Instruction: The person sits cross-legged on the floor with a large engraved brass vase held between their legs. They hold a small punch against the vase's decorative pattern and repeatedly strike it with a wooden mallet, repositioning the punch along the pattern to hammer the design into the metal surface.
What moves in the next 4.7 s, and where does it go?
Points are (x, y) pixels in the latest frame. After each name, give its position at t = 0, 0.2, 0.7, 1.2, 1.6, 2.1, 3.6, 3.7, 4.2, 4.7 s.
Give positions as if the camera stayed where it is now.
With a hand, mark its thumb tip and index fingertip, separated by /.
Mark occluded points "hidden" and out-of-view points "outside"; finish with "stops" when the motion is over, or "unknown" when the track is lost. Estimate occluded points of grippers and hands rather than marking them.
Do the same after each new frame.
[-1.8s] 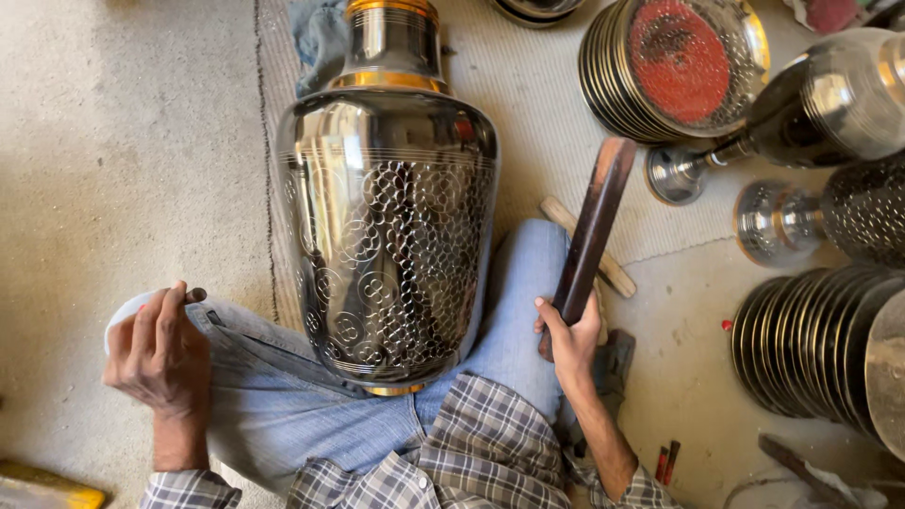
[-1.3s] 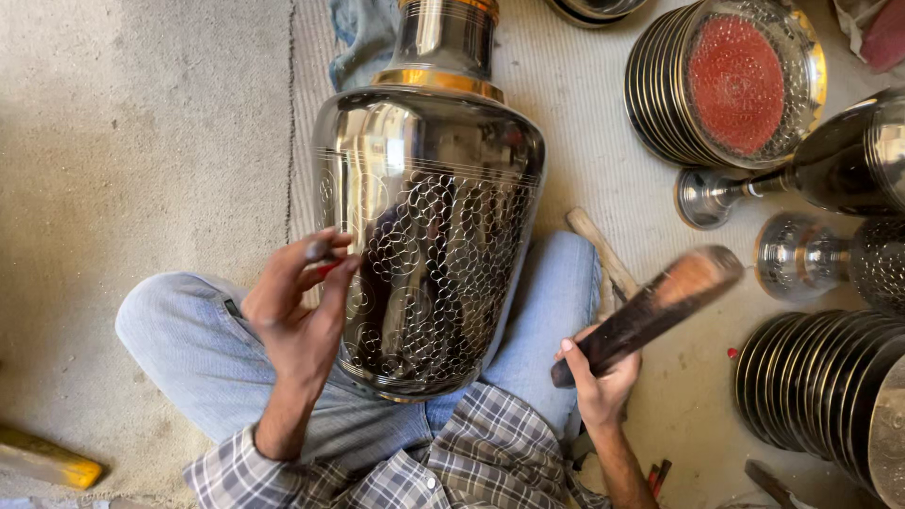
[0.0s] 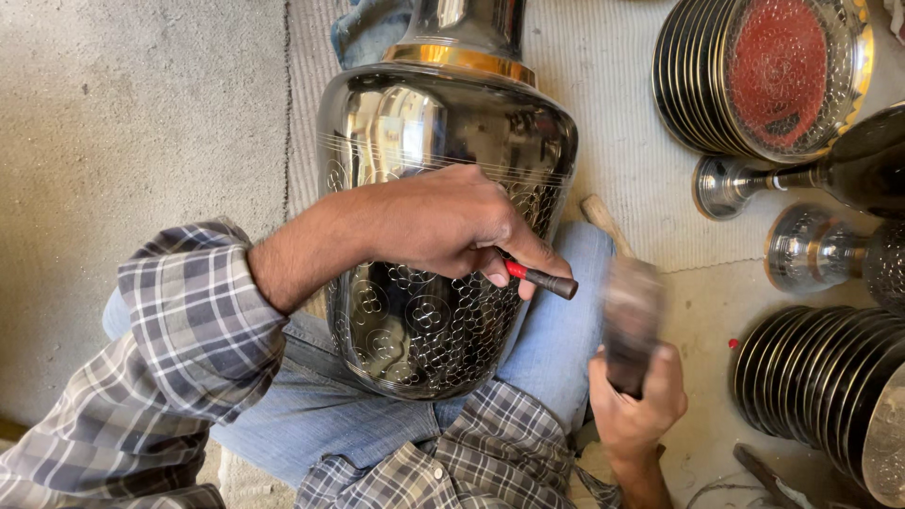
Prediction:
dark wooden mallet stick: (631, 325) (624, 320) (645, 235) (696, 112) (585, 180) (685, 215) (510, 163) (477, 159) (480, 209) (514, 141)
small metal punch with red band: (534, 277) (536, 271) (434, 199) (431, 212) (474, 218) (530, 236) (425, 226) (417, 229) (430, 226) (444, 223)
left hand: (512, 286)/(576, 272) (507, 276)/(568, 264) (460, 220)/(432, 166) (454, 226)/(422, 185) (484, 232)/(476, 184) (513, 253)/(554, 217) (447, 230)/(406, 195) (444, 234)/(397, 205) (437, 250)/(382, 237) (460, 235)/(439, 197)
right hand: (608, 348)/(644, 345) (603, 341)/(656, 333) (633, 292)/(689, 248) (687, 216)/(687, 129) (687, 241)/(678, 128) (652, 308)/(702, 231) (704, 194)/(560, 138) (687, 192)/(541, 142) (688, 183)/(500, 168) (698, 228)/(599, 131)

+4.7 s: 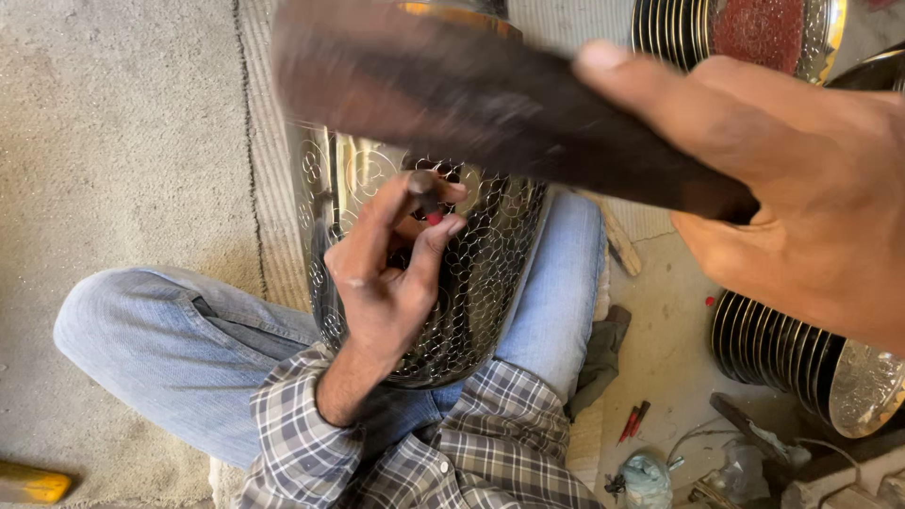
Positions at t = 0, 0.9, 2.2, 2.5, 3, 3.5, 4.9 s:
dark wooden mallet stick: (502, 110) (558, 108) (651, 178) (661, 262) (675, 252) (639, 134) (686, 234)
small metal punch with red band: (430, 204) (419, 209) (512, 223) (530, 256) (472, 192) (399, 215) (520, 247)
left hand: (447, 215)/(424, 176) (439, 226)/(414, 177) (493, 242)/(529, 204) (495, 252)/(551, 237) (477, 215)/(501, 166) (431, 229)/(383, 192) (486, 248)/(538, 231)
right hand: (694, 195)/(597, 96) (668, 196)/(609, 98) (645, 266)/(674, 195) (619, 294)/(677, 258) (593, 297)/(682, 254) (660, 214)/(720, 139) (614, 302)/(673, 256)

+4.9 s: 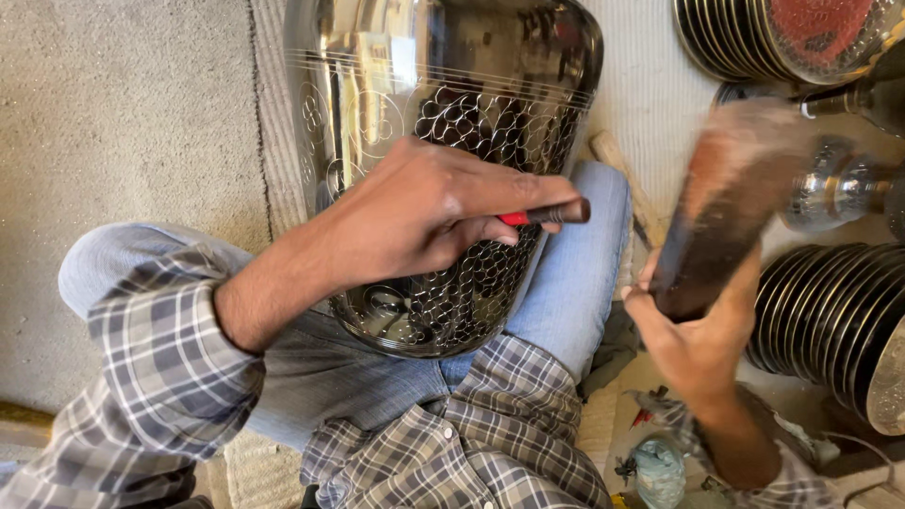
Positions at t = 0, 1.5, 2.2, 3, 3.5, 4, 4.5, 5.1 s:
dark wooden mallet stick: (721, 209) (563, 105) (642, 108) (666, 267) (673, 223) (608, 147) (554, 81) (659, 171)
small metal punch with red band: (537, 215) (442, 171) (467, 181) (539, 253) (500, 180) (481, 182) (412, 192) (498, 200)
left hand: (501, 217)/(558, 198) (452, 186)/(434, 136) (473, 190)/(461, 144) (508, 255)/(581, 237) (495, 204)/(524, 146) (480, 196)/(488, 141) (445, 201)/(398, 151) (490, 218)/(509, 172)
right hand: (636, 281)/(705, 232) (704, 172)/(659, 62) (728, 196)/(679, 80) (625, 300)/(667, 273) (658, 273)/(756, 226) (683, 211)/(697, 106) (678, 149)/(567, 40) (716, 240)/(735, 156)

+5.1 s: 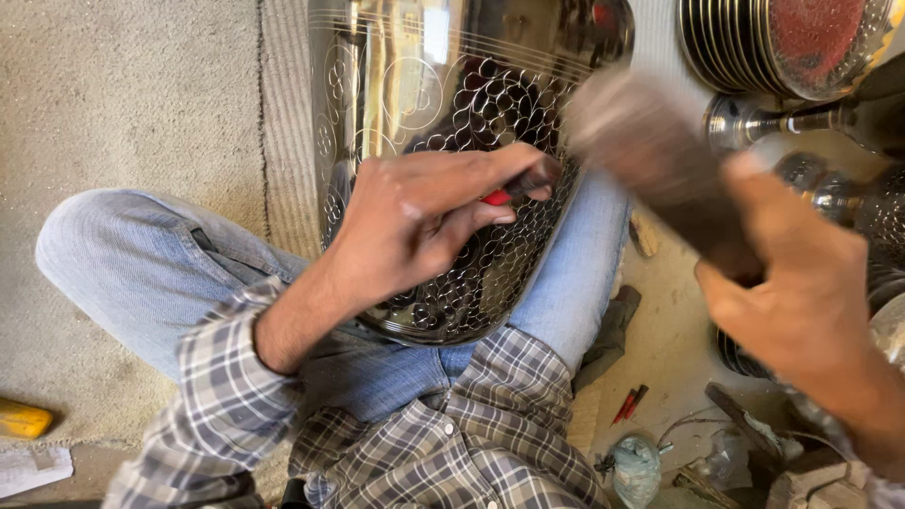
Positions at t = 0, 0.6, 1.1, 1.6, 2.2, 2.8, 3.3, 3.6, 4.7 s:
dark wooden mallet stick: (667, 170) (630, 277) (657, 220) (603, 115) (563, 118) (730, 192) (715, 299) (664, 223) (530, 156)
small metal punch with red band: (512, 188) (542, 251) (509, 183) (471, 172) (423, 187) (513, 210) (532, 263) (480, 187) (416, 224)
left hand: (501, 206)/(528, 159) (511, 248)/(580, 236) (498, 201)/(529, 144) (473, 185)/(477, 132) (453, 199)/(412, 144) (499, 225)/(537, 185) (499, 259)/(563, 241) (483, 211)/(503, 152) (437, 216)/(395, 188)
right hand: (715, 240)/(747, 157) (628, 304)/(676, 284) (653, 276)/(740, 221) (674, 201)/(704, 64) (732, 148)/(619, 50) (691, 277)/(733, 198) (649, 306)/(694, 267) (670, 272)/(757, 219) (688, 146)/(566, 58)

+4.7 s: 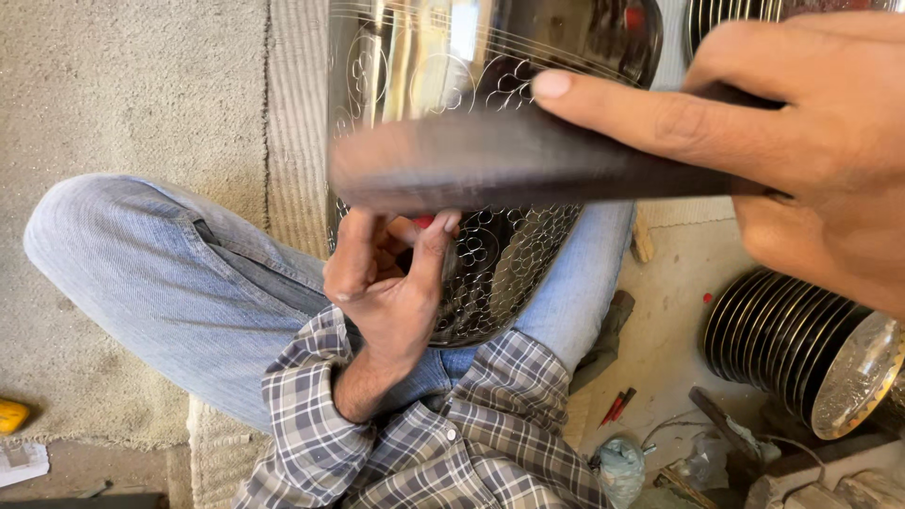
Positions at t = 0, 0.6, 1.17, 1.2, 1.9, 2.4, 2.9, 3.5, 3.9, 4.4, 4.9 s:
dark wooden mallet stick: (544, 158) (598, 176) (549, 139) (557, 96) (526, 122) (681, 132) (651, 323) (658, 297) (650, 329) (589, 300) (601, 242)
small metal punch with red band: (421, 222) (450, 207) (440, 208) (438, 207) (406, 204) (487, 214) (522, 280) (483, 163) (513, 252) (512, 272) (495, 218)
left hand: (443, 214)/(402, 184) (459, 218)/(448, 158) (456, 228)/(449, 182) (455, 226)/(445, 181) (442, 220)/(400, 169) (479, 226)/(500, 196) (477, 260)/(550, 268) (473, 208)/(504, 137) (489, 258)/(550, 243) (478, 258)/(545, 273) (476, 223)/(518, 195)
right hand: (701, 155)/(592, 61) (723, 221)/(654, 117) (704, 190)/(657, 96) (700, 185)/(651, 85) (694, 175)/(582, 84) (694, 247)/(699, 140) (618, 305)/(669, 296) (565, 328)/(589, 318) (566, 340)/(612, 334) (591, 323)/(631, 325) (587, 304)/(640, 260)

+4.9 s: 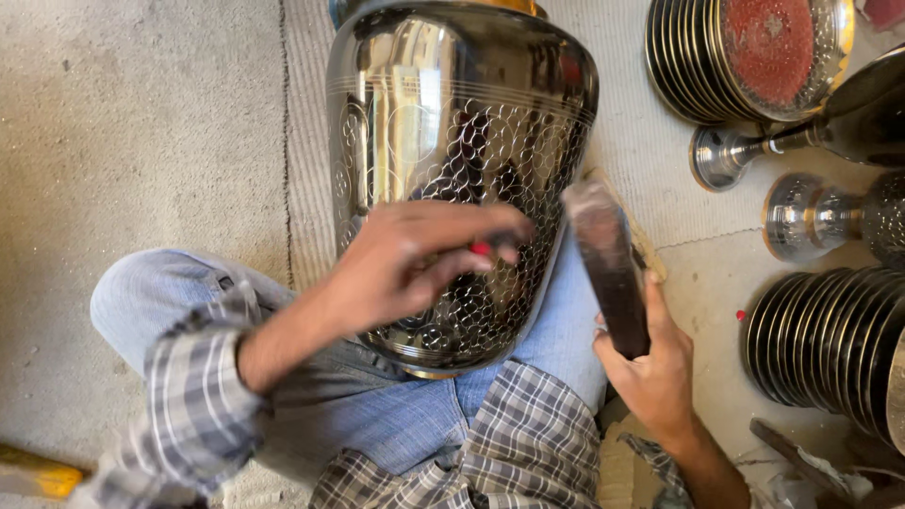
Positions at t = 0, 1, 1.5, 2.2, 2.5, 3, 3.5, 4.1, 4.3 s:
dark wooden mallet stick: (609, 266) (524, 189) (604, 253) (748, 340) (674, 314) (538, 236) (499, 236) (594, 258) (616, 301)
small metal punch with red band: (492, 246) (438, 248) (500, 266) (526, 290) (524, 291) (406, 259) (442, 261) (488, 264) (508, 282)
left hand: (477, 255)/(508, 221) (452, 258)/(436, 215) (480, 274)/(516, 246) (493, 293)/(549, 279) (470, 281)/(539, 273) (437, 266)/(388, 239) (431, 283)/(387, 267) (485, 282)/(500, 239) (462, 286)/(521, 265)
right hand: (608, 331)/(650, 277) (665, 233)/(557, 150) (657, 312)/(676, 235) (624, 350)/(693, 325) (627, 342)/(665, 306) (648, 261)/(607, 216) (663, 246)/(507, 212) (662, 312)/(654, 231) (631, 335)/(676, 291)

